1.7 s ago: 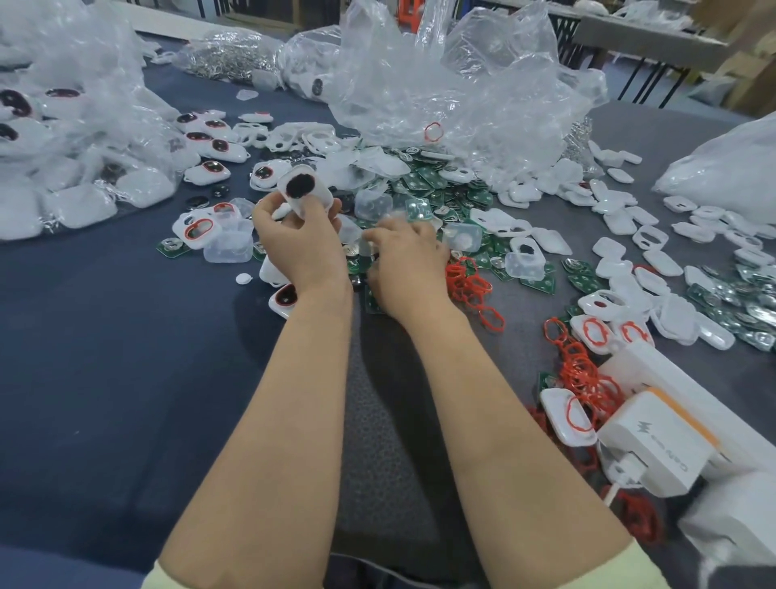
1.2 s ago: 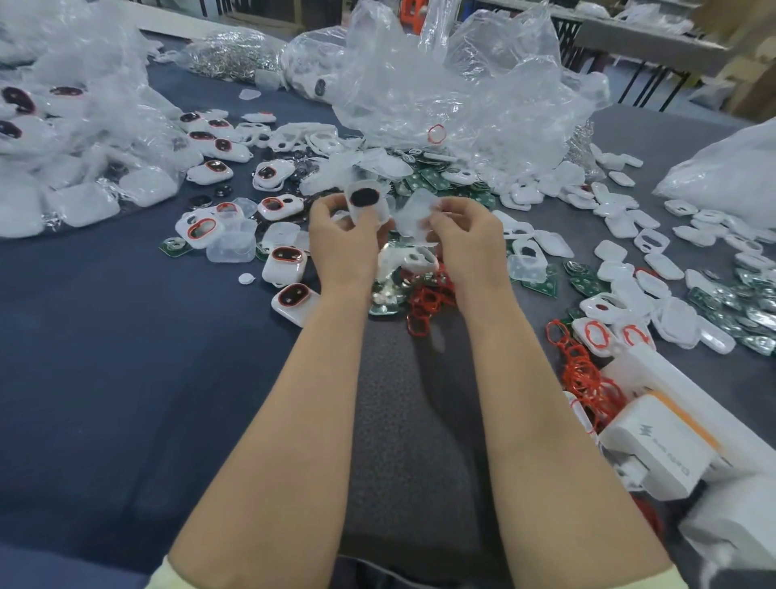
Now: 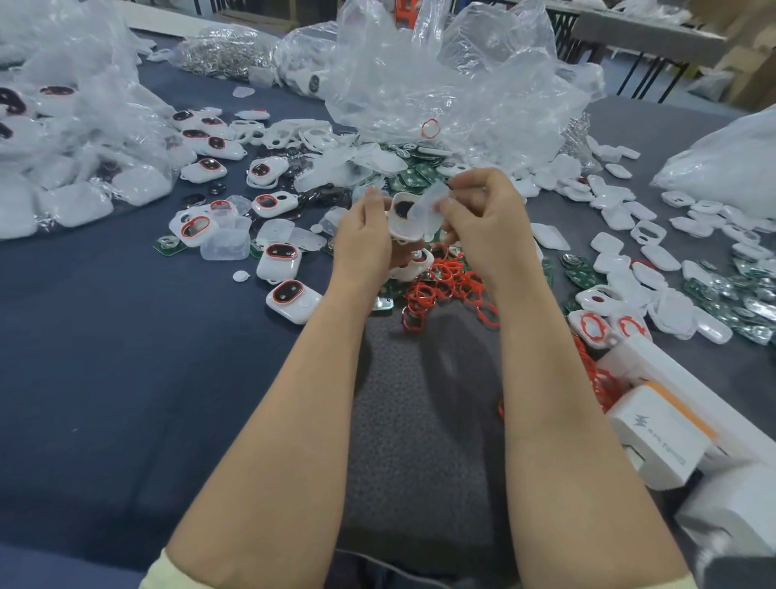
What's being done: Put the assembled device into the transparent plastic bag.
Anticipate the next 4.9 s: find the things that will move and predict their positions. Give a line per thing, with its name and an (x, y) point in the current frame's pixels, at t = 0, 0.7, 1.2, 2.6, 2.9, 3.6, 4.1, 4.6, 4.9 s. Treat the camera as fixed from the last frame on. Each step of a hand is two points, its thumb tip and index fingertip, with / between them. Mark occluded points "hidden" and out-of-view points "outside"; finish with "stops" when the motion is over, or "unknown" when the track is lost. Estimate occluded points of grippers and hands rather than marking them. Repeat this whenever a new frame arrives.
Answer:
translucent plastic insert: (428, 209) (409, 211) (413, 212) (403, 207) (409, 207) (403, 208) (408, 220) hidden hidden
green circuit board with coin cell: hidden hidden hidden hidden hidden hidden (429, 210) (416, 226) (416, 225)
left hand: (371, 188)/(402, 207) (418, 207)/(409, 206) (411, 216)/(408, 205) (402, 201)/(414, 208) (405, 206)/(421, 208) (402, 206)/(420, 206) (390, 203)/(415, 214) (403, 213)/(426, 220) (403, 209)/(428, 220)
right hand: (445, 200)/(450, 182) (420, 197)/(420, 194) (426, 193)/(422, 191) (432, 218)/(433, 207) (435, 219)/(436, 221) (423, 216)/(420, 219) (450, 198)/(447, 194) (429, 209)/(425, 204) (428, 208)/(424, 205)

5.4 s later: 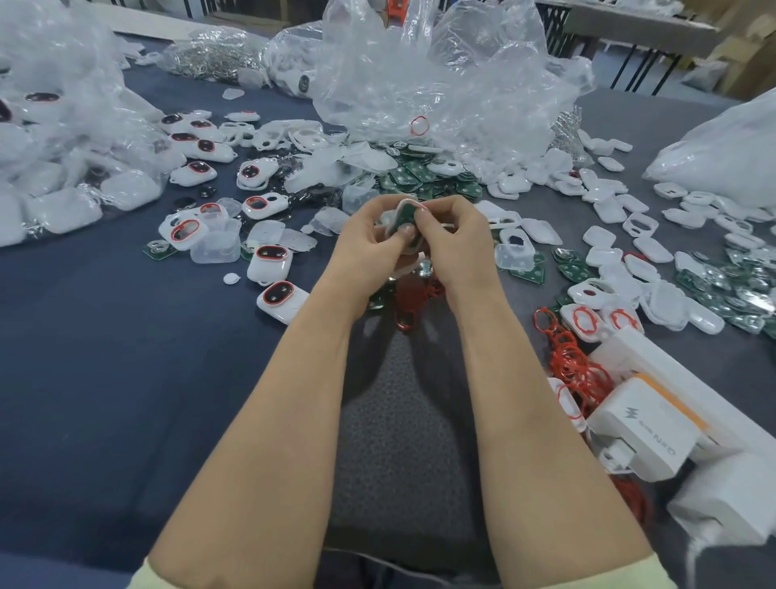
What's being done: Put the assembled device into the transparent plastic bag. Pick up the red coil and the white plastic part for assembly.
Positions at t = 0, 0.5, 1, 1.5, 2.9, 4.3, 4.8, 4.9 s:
white device shell with dark oval window: (406, 221) (411, 221) (415, 226) (412, 228) (393, 221) stops
green circuit board with coin cell: (406, 217) (411, 215) (415, 224) (412, 225) (392, 218) stops
left hand: (409, 230)/(418, 207) (414, 226)/(422, 200) (408, 211)/(426, 210) (411, 217)/(422, 208) (376, 202)/(402, 209) (393, 221)/(391, 203) (391, 210)/(396, 207) (380, 202)/(397, 206)
right hand: (415, 212)/(414, 212) (420, 208)/(420, 209) (423, 209)/(420, 208) (419, 206)/(416, 206) (403, 221)/(391, 210) (415, 212)/(410, 208) stops

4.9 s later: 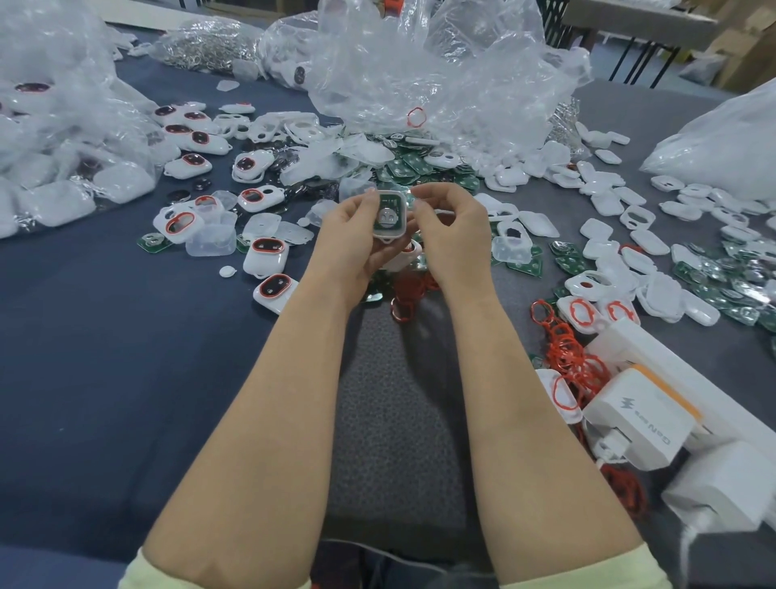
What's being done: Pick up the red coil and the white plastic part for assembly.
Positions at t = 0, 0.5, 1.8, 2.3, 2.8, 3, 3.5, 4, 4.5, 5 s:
white device shell with dark oval window: (389, 214) (386, 213) (412, 210) (400, 205) (332, 182) (324, 179) (234, 110) (201, 151) (291, 156) (368, 171)
green circuit board with coin cell: (389, 213) (385, 210) (410, 205) (400, 203) (332, 180) (323, 178) (232, 108) (201, 150) (290, 154) (368, 168)
left hand: (376, 193)/(393, 198) (365, 193)/(392, 194) (418, 213)/(418, 188) (401, 209)/(399, 193) (340, 187)/(330, 169) (327, 181)/(316, 164) (246, 116)/(228, 95) (206, 153)/(192, 138) (292, 155)/(280, 144) (373, 173)/(361, 163)
right hand: (417, 204)/(409, 194) (391, 214)/(390, 205) (420, 201)/(418, 195) (462, 194)/(450, 184) (438, 203)/(425, 196) (416, 208)/(404, 206) (304, 218)/(294, 214) (335, 208)/(326, 196) (450, 195)/(453, 175) (414, 224)/(400, 204)

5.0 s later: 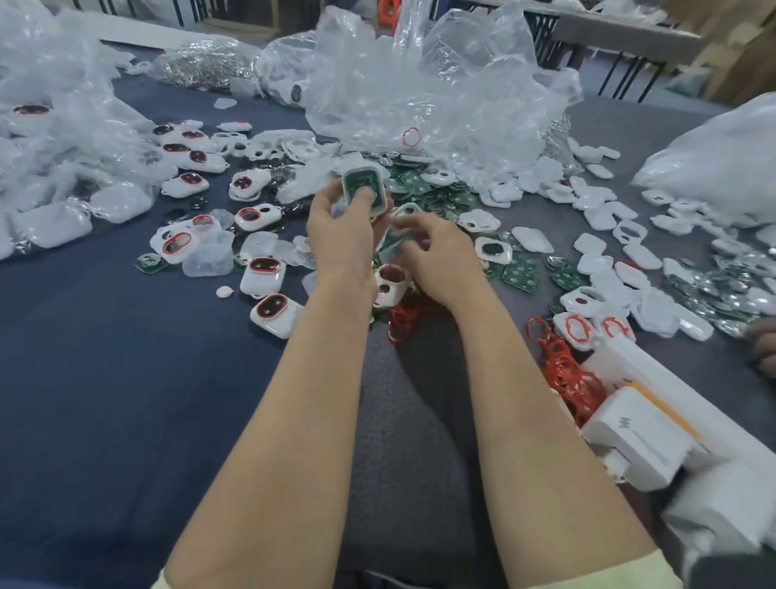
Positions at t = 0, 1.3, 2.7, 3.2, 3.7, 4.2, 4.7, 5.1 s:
white device shell with dark oval window: (365, 192) (366, 207) (365, 216) (368, 218) (377, 223) (373, 224) (391, 220) (399, 224)
green circuit board with coin cell: (365, 189) (364, 205) (364, 215) (366, 216) (375, 218) (371, 218) (389, 215) (398, 220)
left hand: (370, 194)/(358, 184) (370, 209)/(358, 198) (360, 223)/(357, 211) (369, 224)/(355, 206) (365, 228)/(377, 212) (380, 227)/(367, 210) (393, 226)/(386, 203) (402, 229)/(397, 208)
right hand: (411, 243)/(396, 223) (435, 209)/(424, 208) (401, 231)/(425, 216) (420, 227)/(422, 192) (378, 228)/(382, 215) (398, 232)/(376, 214) (400, 213)/(394, 211) (409, 209)/(403, 215)

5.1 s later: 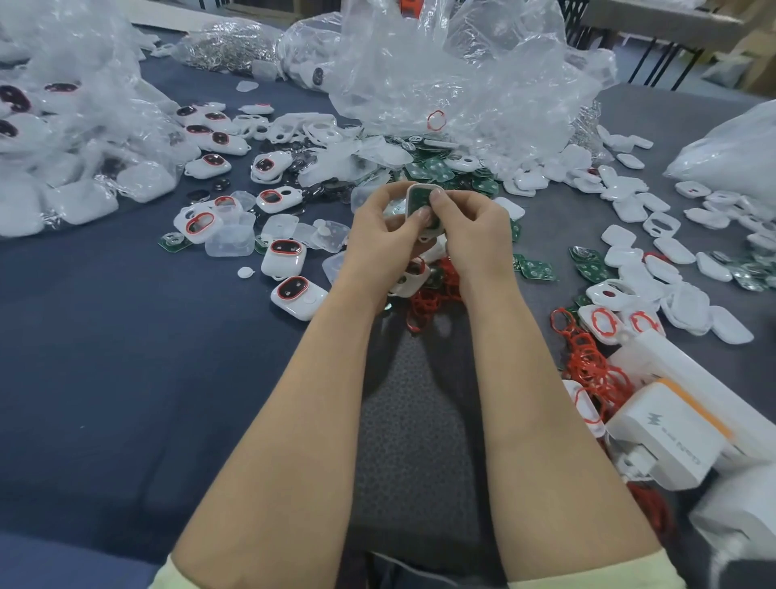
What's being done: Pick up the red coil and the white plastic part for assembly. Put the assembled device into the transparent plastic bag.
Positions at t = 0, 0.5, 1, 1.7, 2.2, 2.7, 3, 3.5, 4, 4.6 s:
white device shell with dark oval window: (423, 208) (421, 207) (422, 208) (420, 209) (391, 195) (381, 202) (394, 202) (383, 203) (390, 206) (393, 205)
green circuit board with coin cell: (422, 204) (420, 203) (422, 205) (419, 205) (390, 193) (379, 200) (393, 200) (382, 200) (389, 203) (392, 197)
white plastic back cover: hidden hidden hidden hidden (442, 225) (441, 222) (461, 205) (452, 192) hidden hidden
left hand: (426, 213)/(422, 191) (422, 213)/(419, 190) (407, 210)/(417, 193) (422, 213)/(418, 189) (398, 204)/(387, 178) (383, 207)/(370, 184) (397, 209)/(383, 186) (391, 198)/(378, 187) (397, 202)/(384, 193) (386, 200)/(387, 191)
right hand: (433, 193)/(427, 199) (432, 189)/(425, 198) (442, 185)/(431, 199) (424, 199)/(427, 200) (450, 180)/(449, 183) (443, 224)/(456, 219) (458, 217)/(455, 222) (440, 202)/(438, 222) (429, 197)/(429, 181) (403, 211)/(396, 195)

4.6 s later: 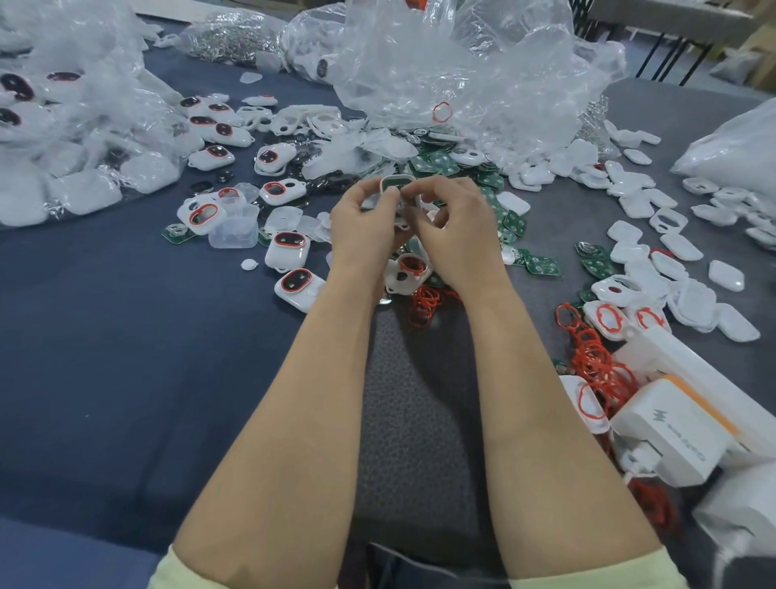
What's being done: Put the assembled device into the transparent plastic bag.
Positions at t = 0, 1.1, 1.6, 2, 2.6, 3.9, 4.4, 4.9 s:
green circuit board with coin cell: (396, 191) (385, 196) (393, 196) (396, 198) (383, 196) (380, 189) hidden hidden
white plastic back cover: hidden (444, 234) (448, 190) (445, 195) (444, 238) (403, 188) (392, 193) (392, 195)
left hand: (390, 193)/(392, 184) (386, 198)/(376, 184) (394, 196)/(384, 182) (391, 195)/(387, 185) (377, 197)/(377, 184) (364, 187)/(379, 185) (376, 188)/(380, 176) (373, 192)/(383, 178)
right hand: (408, 205)/(401, 188) (454, 218)/(465, 218) (468, 195)/(460, 178) (463, 189)/(456, 172) (442, 224)/(456, 218) (389, 195)/(432, 167) (391, 197)/(400, 197) (386, 207)/(395, 207)

